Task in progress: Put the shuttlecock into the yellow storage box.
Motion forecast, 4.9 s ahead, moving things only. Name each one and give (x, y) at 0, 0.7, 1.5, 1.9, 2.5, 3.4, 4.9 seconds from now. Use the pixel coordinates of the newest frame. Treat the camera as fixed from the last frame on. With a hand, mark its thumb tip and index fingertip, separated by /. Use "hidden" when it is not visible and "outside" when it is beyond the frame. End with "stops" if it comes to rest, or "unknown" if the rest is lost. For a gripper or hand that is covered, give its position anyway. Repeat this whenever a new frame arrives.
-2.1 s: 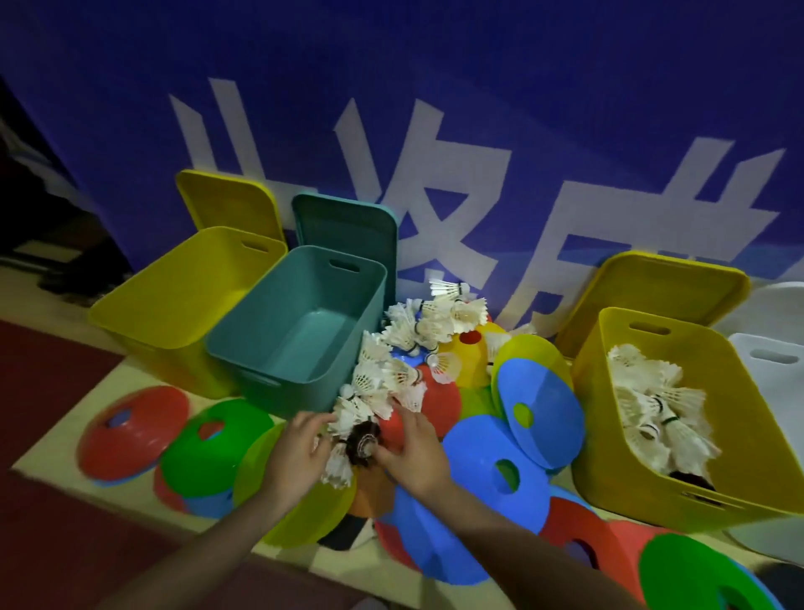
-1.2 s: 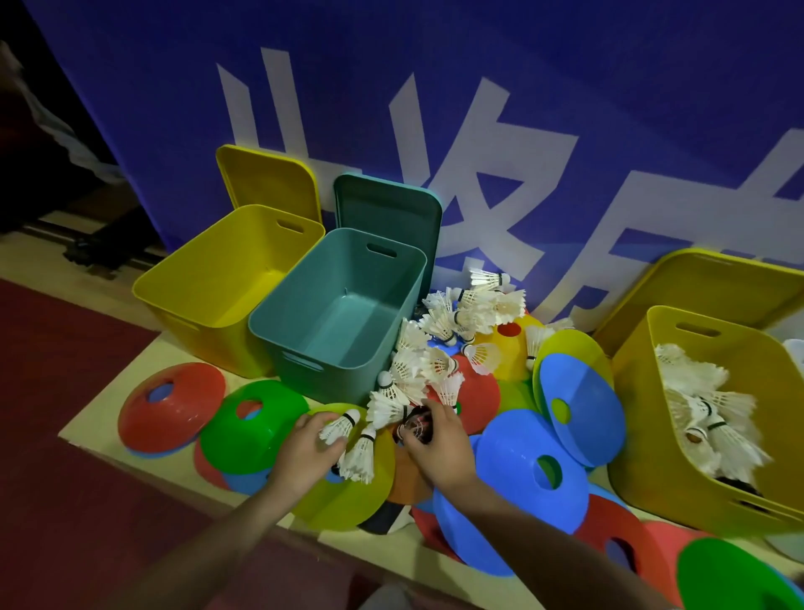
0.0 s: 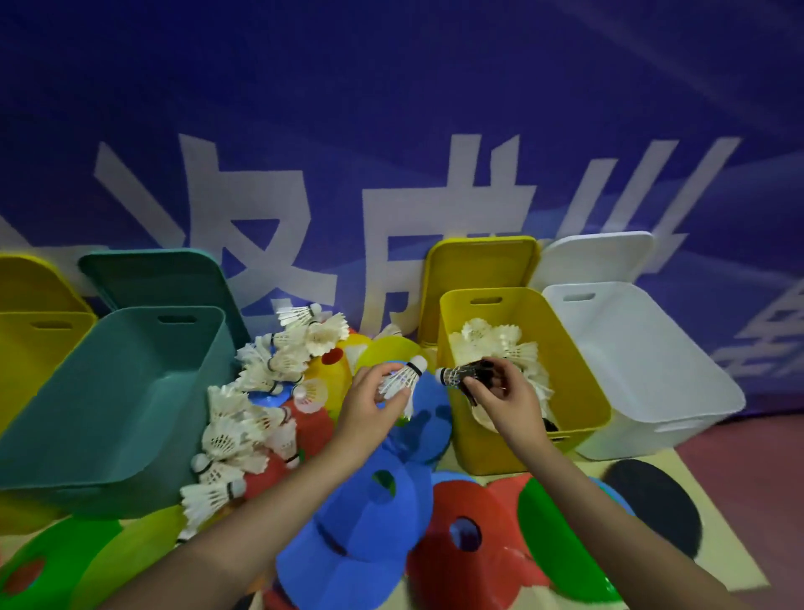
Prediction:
black shuttlecock: (469, 375) (525, 390) (520, 413) stops
white shuttlecock: (402, 379) (485, 361) (485, 310) (485, 323) hidden hidden hidden
white shuttlecock: (210, 499) (210, 499) (210, 499) (210, 499) (210, 499) (221, 490) (324, 387)
white shuttlecock: (284, 443) (284, 443) hidden hidden hidden (279, 443) (389, 368)
left hand: (405, 388)/(404, 366) (489, 367)/(486, 349) (493, 313)/(485, 302) (495, 323)/(482, 310) (395, 354)/(400, 341) (219, 506)/(222, 466) (326, 388)/(326, 359)
right hand: (468, 381)/(479, 364) (519, 400)/(516, 363) (560, 341)/(561, 320) (564, 340)/(561, 319) (504, 349)/(488, 333) (283, 445)/(286, 435) (385, 376)/(393, 355)

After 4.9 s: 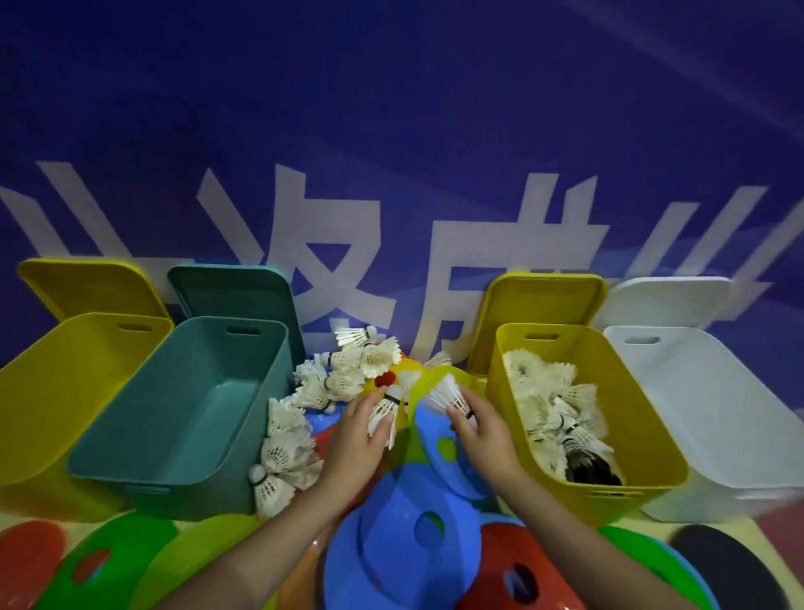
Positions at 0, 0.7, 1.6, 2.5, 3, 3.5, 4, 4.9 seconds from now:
white shuttlecock: (386, 413) (530, 418) (570, 339) (544, 353) stops
white shuttlecock: (450, 399) (583, 399) (593, 409) hidden hidden hidden hidden hidden
white shuttlecock: hidden (272, 491) (272, 491) (272, 491) (272, 491) (272, 491) (272, 489) (304, 440)
white shuttlecock: hidden hidden hidden hidden hidden (324, 474) (340, 467) (377, 412)
left hand: (389, 414)/(389, 384) (526, 419)/(523, 393) (570, 343)/(567, 330) (534, 354)/(536, 342) (362, 429)/(374, 415) (241, 523)/(227, 499) (279, 493)/(250, 471) (304, 429)/(298, 398)
right hand: (447, 407)/(453, 385) (587, 408)/(590, 396) (636, 382)/(627, 362) (608, 379)/(595, 368) (421, 427)/(411, 425) (328, 462)/(328, 449) (339, 489)/(330, 463) (385, 416)/(390, 398)

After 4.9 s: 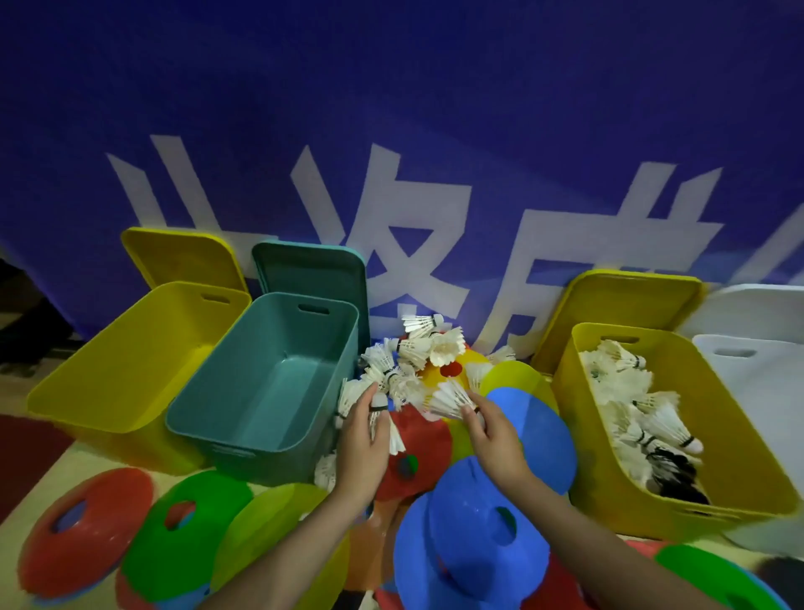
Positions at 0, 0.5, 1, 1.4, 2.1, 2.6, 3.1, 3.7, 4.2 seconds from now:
white shuttlecock: (383, 421) (605, 396) (658, 400) (687, 385) (649, 377) hidden hidden hidden hidden
white shuttlecock: (452, 401) (699, 410) (692, 455) (684, 463) (684, 463) hidden hidden hidden hidden
white shuttlecock: (290, 545) (290, 545) (290, 545) (290, 545) (290, 545) (290, 545) (293, 540) (297, 534) (387, 425)
white shuttlecock: hidden hidden hidden hidden hidden (397, 441) (397, 441) (386, 440) (429, 387)
left hand: (385, 410)/(380, 380) (600, 384)/(595, 359) (652, 392)/(641, 365) (688, 385)/(680, 363) (643, 370)/(642, 365) (540, 385)/(547, 378) (348, 487)/(353, 472) (304, 543)/(293, 506) (399, 435)/(387, 396)
right hand: (464, 406)/(466, 388) (713, 420)/(715, 414) (700, 444)/(713, 445) (733, 411)/(724, 390) (740, 409)/(721, 394) (651, 367)/(635, 360) (445, 449)/(440, 453) (384, 454)/(394, 427) (421, 399)/(427, 374)

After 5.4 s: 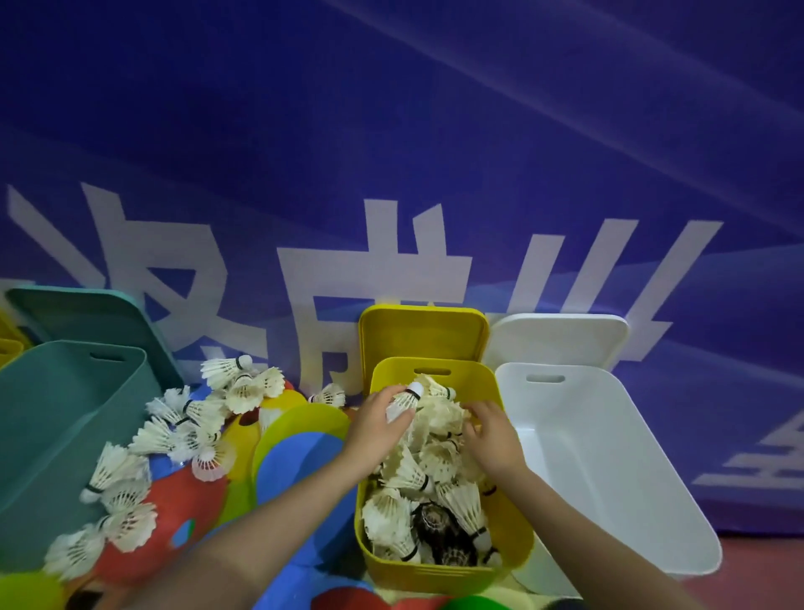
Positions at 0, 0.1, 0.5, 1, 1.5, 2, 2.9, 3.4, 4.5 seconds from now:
white shuttlecock: (403, 401) (427, 406) (446, 450) (432, 471) hidden hidden hidden hidden hidden
white shuttlecock: (131, 524) (131, 524) (131, 524) (131, 524) (131, 524) (131, 524) (131, 524) (144, 524) (328, 441)
white shuttlecock: (212, 460) (212, 460) (212, 460) (212, 460) (202, 466) (191, 472) (213, 466) (214, 460) (434, 450)
left hand: (414, 406)/(407, 385) (433, 412)/(430, 390) (445, 448)/(451, 433) (390, 408)/(396, 393) (196, 458)/(209, 442) (58, 572)/(55, 535) (89, 566)/(64, 525) (151, 543)/(154, 488) (339, 436)/(330, 408)
right hand: (467, 420)/(463, 407) (484, 424)/(481, 400) (510, 429)/(506, 408) (504, 423)/(504, 405) (303, 446)/(296, 441) (173, 487)/(190, 463) (196, 469)/(218, 441) (201, 462)/(215, 435) (433, 463)/(434, 443)

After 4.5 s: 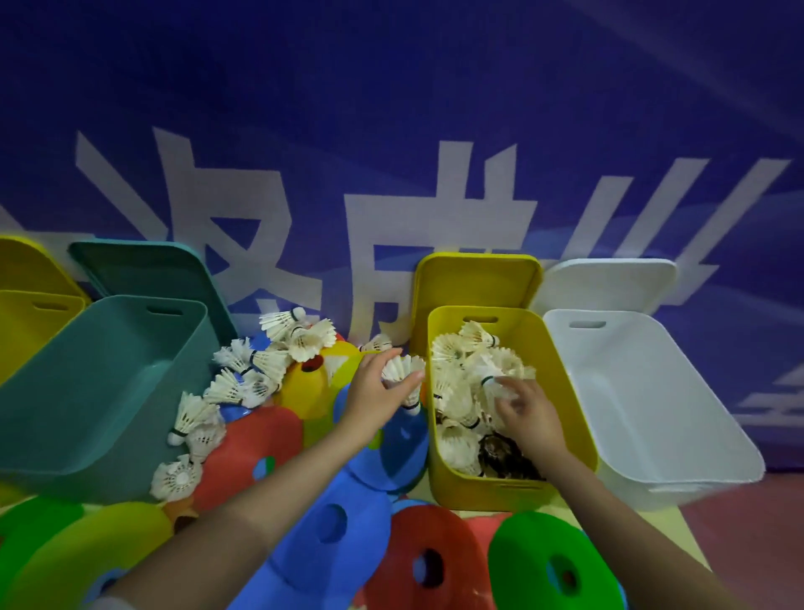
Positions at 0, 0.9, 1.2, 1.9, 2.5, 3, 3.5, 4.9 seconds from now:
white shuttlecock: (404, 377) (485, 336) (492, 340) (481, 357) hidden hidden hidden hidden
white shuttlecock: (495, 387) (506, 425) (506, 425) (506, 425) hidden hidden hidden hidden
white shuttlecock: (190, 416) (190, 416) (190, 416) (190, 416) (190, 416) (201, 405) (204, 406) (461, 400)
white shuttlecock: (305, 343) (305, 343) (305, 343) (305, 343) (305, 343) (296, 335) (303, 337) (505, 444)
left hand: (419, 371)/(403, 349) (505, 331)/(479, 312) (504, 344)/(478, 320) (425, 341)/(422, 328) (213, 415)/(214, 395) (215, 422)/(190, 393) (223, 412)/(209, 387) (467, 412)/(443, 374)
right hand: (498, 398)/(495, 381) (563, 375)/(556, 364) (566, 375)/(556, 369) (514, 358)/(507, 348) (328, 376)/(317, 368) (282, 342)/(299, 326) (294, 340)/(312, 329) (501, 450)/(490, 426)

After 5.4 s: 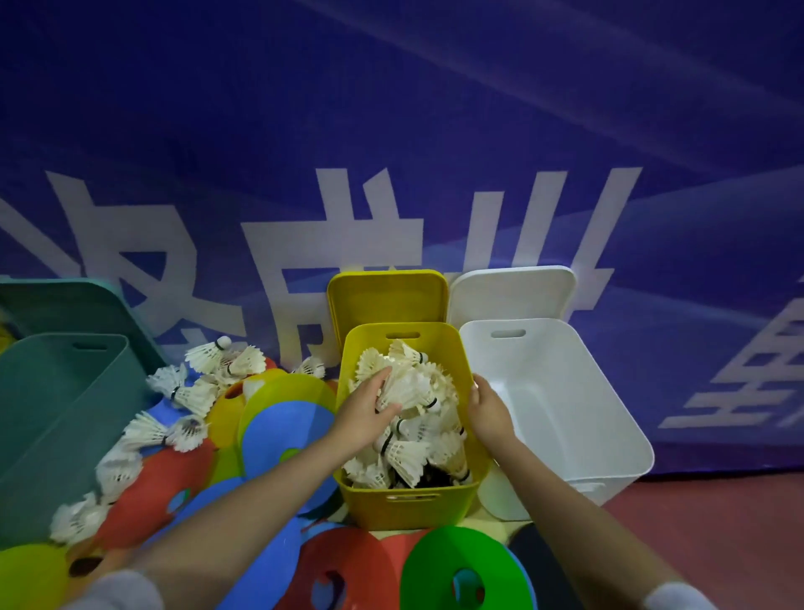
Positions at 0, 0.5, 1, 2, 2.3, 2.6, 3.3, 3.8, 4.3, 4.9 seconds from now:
white shuttlecock: (401, 389) (417, 415) (399, 418) hidden hidden hidden hidden hidden hidden hidden
white shuttlecock: (78, 519) (78, 519) (78, 519) hidden hidden hidden (35, 542) (31, 544) (22, 546) (33, 552)
white shuttlecock: (187, 433) (187, 433) (187, 433) (181, 438) (191, 433) (202, 429) (211, 438) stops
left hand: (401, 400)/(390, 363) (419, 425)/(427, 392) (346, 381)/(350, 361) (96, 520)/(89, 484) (105, 539)/(90, 510) (101, 544)/(89, 526) (55, 571)/(30, 549) (60, 555)/(21, 548) (49, 562)/(23, 548) (51, 565)/(44, 542)
right hand: (471, 386)/(472, 375) (477, 387)/(470, 379) (429, 375)/(426, 360) (156, 445)/(167, 417) (170, 448)/(187, 424) (183, 435)/(193, 416) (192, 444)/(199, 422) (192, 448)/(200, 425) stops

